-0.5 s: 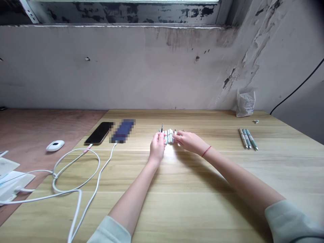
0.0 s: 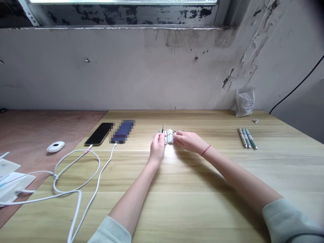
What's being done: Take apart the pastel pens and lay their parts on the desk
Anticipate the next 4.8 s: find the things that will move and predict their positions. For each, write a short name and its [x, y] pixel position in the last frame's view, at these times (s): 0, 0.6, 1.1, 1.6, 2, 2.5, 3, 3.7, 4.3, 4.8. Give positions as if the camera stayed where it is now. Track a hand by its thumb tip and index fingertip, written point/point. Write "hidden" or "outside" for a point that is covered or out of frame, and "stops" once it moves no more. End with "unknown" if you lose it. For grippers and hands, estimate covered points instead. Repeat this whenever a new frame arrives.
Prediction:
white pastel pen: hidden [172, 141] [171, 141] [179, 148] [183, 146] [173, 143] [182, 141] [187, 135] [187, 144] [187, 146]
black pen refill: [163, 129] [177, 135] [176, 136] [193, 130] [187, 136] stops
left hand: [164, 134]/[166, 137] [176, 140]/[178, 144] [178, 140]/[179, 141] [186, 149]/[186, 148] [191, 155]/[193, 151] [170, 135]/[173, 137] [179, 144]/[180, 143] [182, 143]/[184, 145] [154, 136]/[155, 134] [150, 134]/[152, 130]
right hand: [177, 140]/[176, 141] [184, 127]/[180, 128] [192, 138]/[191, 137] [194, 125]/[191, 130] [185, 130]/[186, 133] [183, 143]/[181, 142] [190, 140]/[190, 131] [194, 128]/[193, 125] [193, 139]/[193, 136] [193, 140]/[192, 138]

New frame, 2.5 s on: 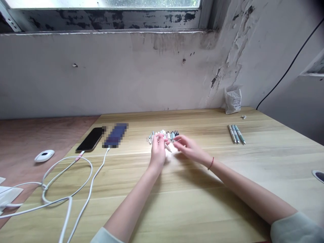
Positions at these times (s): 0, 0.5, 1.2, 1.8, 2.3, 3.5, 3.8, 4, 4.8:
white pastel pen: [166, 144] [175, 142] [178, 135] [179, 144] [180, 146] [161, 138] stops
left hand: [162, 136]/[165, 138] [171, 144]/[173, 143] [174, 144]/[177, 145] [147, 139]/[149, 137] [144, 137]/[145, 132] [159, 142]/[158, 133] [161, 146]/[159, 133] [161, 145]/[159, 133] [154, 147]/[155, 139]
right hand: [174, 143]/[173, 142] [181, 140]/[181, 131] [183, 129]/[183, 125] [184, 139]/[184, 136] [184, 140]/[184, 137] [164, 140]/[160, 139] [163, 142]/[160, 142] [162, 143]/[160, 144] [182, 142]/[178, 140]

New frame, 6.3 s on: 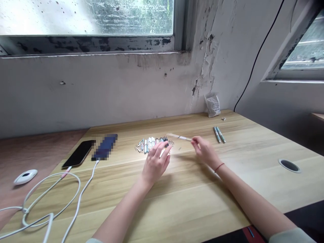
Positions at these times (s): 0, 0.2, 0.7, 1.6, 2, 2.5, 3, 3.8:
beige pastel pen: [183, 138] [174, 154] [176, 158] [174, 158] [172, 159] [170, 158] [168, 155] [166, 160]
beige pen grip section: hidden hidden hidden [179, 157] [178, 156] [180, 153] [187, 143] [178, 155]
left hand: [169, 156]/[172, 148] [170, 157]/[170, 154] [175, 161]/[173, 162] [172, 160]/[172, 162] [175, 162]/[175, 159] [174, 159]/[175, 162] [172, 155]/[173, 158] [175, 156]/[172, 165]
right hand: [193, 142]/[192, 142] [180, 154]/[178, 155] [180, 160]/[179, 164] [182, 155]/[183, 159] [182, 157]/[180, 158] [185, 153]/[183, 152] [191, 145]/[191, 142] [182, 157]/[179, 154]

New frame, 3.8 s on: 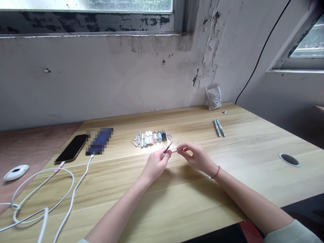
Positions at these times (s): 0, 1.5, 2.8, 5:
beige pen grip section: [175, 151] [169, 147] [175, 153] [156, 140]
black pen refill: [168, 147] [161, 144] [170, 149] hidden
left hand: [172, 151]/[169, 161] [171, 149]/[169, 151] [174, 155]/[172, 161] unknown
right hand: [179, 153]/[176, 150] [179, 150]/[178, 149] [180, 154]/[184, 158] [160, 143]/[156, 141]

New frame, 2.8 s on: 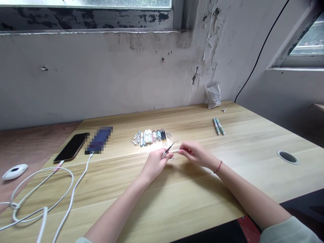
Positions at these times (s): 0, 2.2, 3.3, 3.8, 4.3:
beige pastel pen: [164, 155] hidden [144, 145] [147, 145] [148, 145]
beige pen grip section: [175, 151] [156, 139] hidden hidden hidden
black pen refill: [170, 148] hidden [146, 138] [167, 132] [164, 137]
right hand: [179, 152]/[183, 156] [159, 142]/[155, 140] [152, 141]/[151, 140] [164, 126]/[169, 133] [161, 131]/[169, 136]

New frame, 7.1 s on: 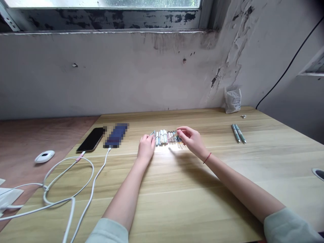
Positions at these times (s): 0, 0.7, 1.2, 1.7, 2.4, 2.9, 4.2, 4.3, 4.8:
beige pastel pen: [173, 136] [171, 129] [158, 135] [156, 138] [159, 138] hidden hidden hidden hidden
blue pastel pen: [236, 133] [236, 133] [236, 133] [236, 133] [236, 133] [235, 131] [193, 153] [194, 155] [193, 151]
left hand: [155, 139]/[157, 136] [153, 141]/[159, 134] [155, 144]/[158, 137] [155, 146]/[157, 139] [157, 146]/[157, 138] [167, 144]/[169, 140] [185, 155]/[186, 154] [187, 156]/[186, 155] [189, 157]/[187, 154]
right hand: [179, 132]/[176, 131] [174, 132]/[172, 129] [162, 143]/[157, 141] [161, 145]/[158, 143] [182, 157]/[179, 156] [233, 135]/[236, 135] [196, 155]/[195, 159] [197, 155]/[197, 161] [197, 154]/[194, 153]

